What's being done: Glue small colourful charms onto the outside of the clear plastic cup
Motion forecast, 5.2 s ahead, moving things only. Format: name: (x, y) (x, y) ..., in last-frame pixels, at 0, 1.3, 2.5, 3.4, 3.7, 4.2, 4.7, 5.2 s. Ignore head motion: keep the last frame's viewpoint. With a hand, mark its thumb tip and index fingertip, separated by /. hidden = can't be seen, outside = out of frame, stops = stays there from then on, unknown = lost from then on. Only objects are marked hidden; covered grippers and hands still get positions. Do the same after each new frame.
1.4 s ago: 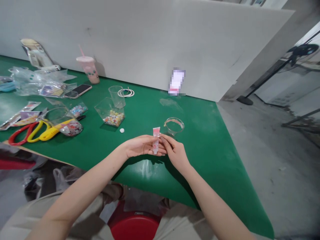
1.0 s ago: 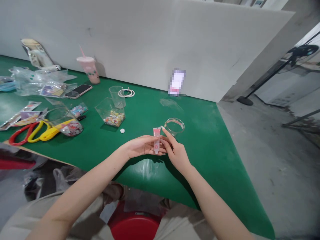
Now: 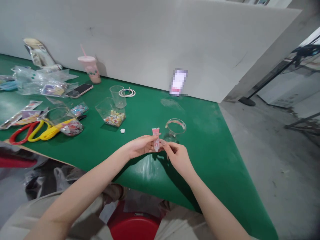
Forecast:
pink glue tube: (156, 139) (178, 141) (178, 139) (179, 139) (178, 139) (178, 139) (176, 140) (175, 141)
left hand: (160, 135)/(165, 142) (165, 145)/(167, 149) (160, 138)/(166, 148) stops
right hand: (162, 143)/(160, 151) (166, 146)/(167, 145) (167, 141)/(168, 146) (169, 138)/(168, 145) (169, 138)/(168, 146) (168, 140)/(168, 146) (167, 143)/(168, 151) (167, 143)/(170, 153)

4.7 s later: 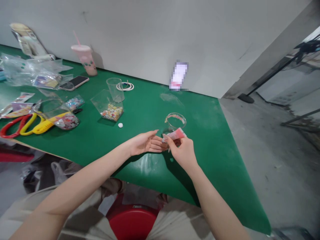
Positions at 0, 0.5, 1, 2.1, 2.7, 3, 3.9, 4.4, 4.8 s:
pink glue tube: (175, 135) (175, 135) (175, 135) (192, 134) (189, 134) (189, 134) (200, 134) (142, 143) (133, 122)
blue square charm: hidden hidden hidden (158, 136) (159, 136) (160, 137) (152, 137) (98, 171) (78, 202)
left hand: (157, 131)/(165, 142) (158, 131)/(165, 142) (157, 131)/(164, 141) (155, 122)/(157, 136) (159, 134)/(158, 137) (160, 135)/(159, 137) (153, 125)/(167, 133) (93, 150)/(124, 147) (74, 172)/(114, 167)
right hand: (166, 138)/(167, 146) (166, 137)/(169, 148) (167, 138)/(170, 144) (178, 134)/(178, 134) (176, 134)/(177, 135) (177, 134)/(177, 136) (185, 132)/(185, 133) (144, 143)/(136, 134) (137, 130)/(130, 122)

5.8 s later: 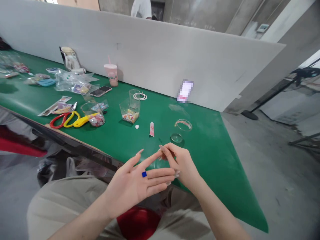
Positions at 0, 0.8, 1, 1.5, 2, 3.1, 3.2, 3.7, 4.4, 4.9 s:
blue square charm: (144, 174) (155, 172) (159, 173) (161, 172) (162, 170) (167, 169) (168, 169) (168, 170) (168, 168) (168, 166)
left hand: (143, 153)/(163, 154) (152, 153)/(169, 153) (154, 153)/(171, 154) (156, 153)/(171, 151) (156, 153)/(170, 151) (152, 159)/(173, 165) (152, 160)/(174, 168) (150, 158)/(174, 166) (147, 156)/(175, 160) (145, 155)/(176, 159)
right hand: (162, 147)/(162, 157) (160, 179)/(157, 168) (160, 174)/(159, 171) (160, 171)/(163, 175) (162, 172)/(162, 173) (164, 164)/(168, 167) (164, 164)/(168, 166) (177, 159)/(173, 159) (153, 213)/(151, 182) (152, 216)/(157, 178)

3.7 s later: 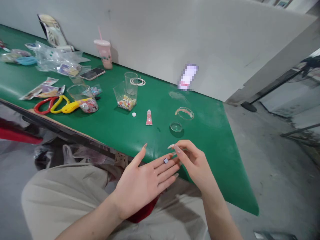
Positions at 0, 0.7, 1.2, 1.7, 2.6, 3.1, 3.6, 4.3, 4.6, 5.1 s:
blue square charm: (166, 161) (167, 158) (167, 156) (167, 159) (168, 160) (169, 156) (172, 157) (178, 158) (178, 159) (174, 154)
left hand: (147, 148)/(173, 156) (144, 146)/(174, 150) (142, 145)/(175, 149) (143, 148)/(175, 152) (143, 149)/(176, 152) (145, 147)/(177, 150) (149, 148)/(180, 150) (154, 147)/(185, 151) (155, 148)/(186, 152) unknown
right hand: (177, 150)/(172, 150) (150, 204)/(147, 173) (149, 208)/(155, 170) (154, 213)/(154, 176) (147, 219)/(158, 171) (149, 229)/(152, 185) (155, 216)/(166, 190) (166, 233)/(180, 207) (150, 230)/(166, 203) (156, 227)/(169, 206)

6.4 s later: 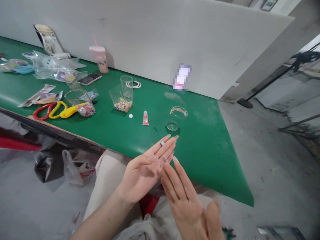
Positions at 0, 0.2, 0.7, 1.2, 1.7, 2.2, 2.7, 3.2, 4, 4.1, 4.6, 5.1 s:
clear plastic cup with charms: (175, 119) (175, 119) (175, 119) (176, 118) (185, 117) (178, 131) (176, 133) stops
left hand: (154, 159)/(168, 138) (158, 163)/(169, 139) (152, 145)/(167, 138) (147, 138)/(168, 141) (150, 137)/(168, 139) (152, 133)/(170, 137) stops
right hand: (201, 215)/(178, 168) (190, 211)/(177, 166) (214, 210)/(184, 168) (172, 128)/(181, 117) (175, 129)/(181, 115) (179, 136)/(178, 118) (179, 135)/(176, 120) (179, 136)/(175, 121) stops

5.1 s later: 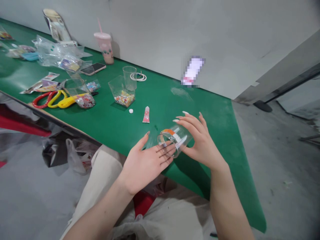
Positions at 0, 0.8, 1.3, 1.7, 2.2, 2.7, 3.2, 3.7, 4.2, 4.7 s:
left hand: (151, 134)/(173, 141) (150, 136)/(169, 142) (150, 136)/(169, 142) (150, 135)/(170, 142) (149, 137)/(165, 140) unknown

